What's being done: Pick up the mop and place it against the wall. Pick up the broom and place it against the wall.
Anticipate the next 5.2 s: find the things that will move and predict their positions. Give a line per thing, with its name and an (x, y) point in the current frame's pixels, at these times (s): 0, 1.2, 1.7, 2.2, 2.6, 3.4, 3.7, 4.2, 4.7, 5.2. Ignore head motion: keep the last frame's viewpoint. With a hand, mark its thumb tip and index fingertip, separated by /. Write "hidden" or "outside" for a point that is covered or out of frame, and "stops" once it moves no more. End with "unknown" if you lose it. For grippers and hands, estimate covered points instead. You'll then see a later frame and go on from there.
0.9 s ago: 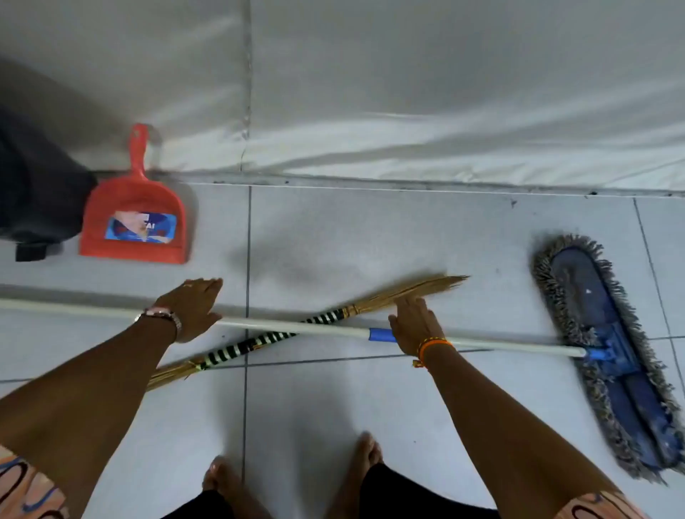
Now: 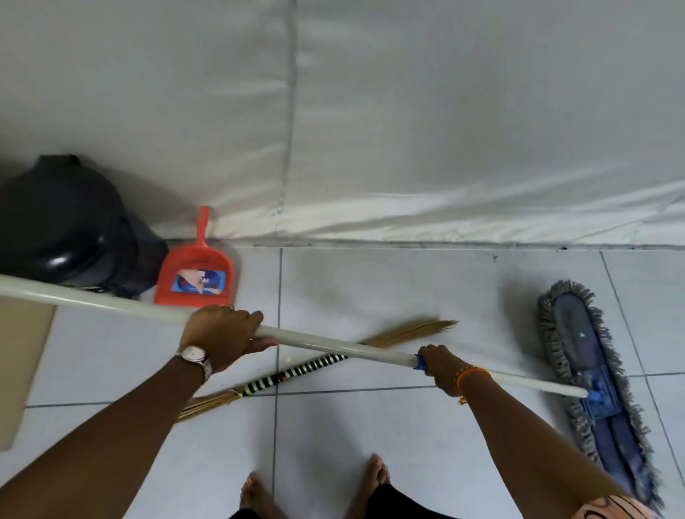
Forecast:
blue flat mop with white handle: (420, 362) hidden hidden hidden outside outside outside outside stops

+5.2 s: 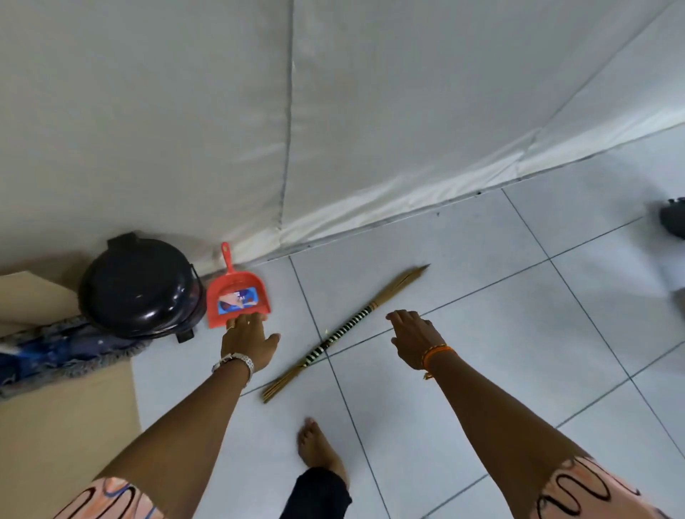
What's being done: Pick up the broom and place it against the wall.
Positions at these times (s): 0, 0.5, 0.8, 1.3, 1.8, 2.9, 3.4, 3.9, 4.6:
straw broom with striped grip: (339, 333) (339, 333) (339, 336) (333, 321) (284, 239) outside outside outside outside
left hand: (280, 336)/(267, 320) (323, 350)/(311, 342) (315, 368)/(304, 358) (317, 328)/(299, 327) (205, 188)/(144, 190) unknown
right hand: (396, 337)/(391, 314) (385, 314)/(377, 301) (372, 324)/(361, 314) (372, 312)/(365, 309) (332, 278)/(329, 265) outside outside outside outside

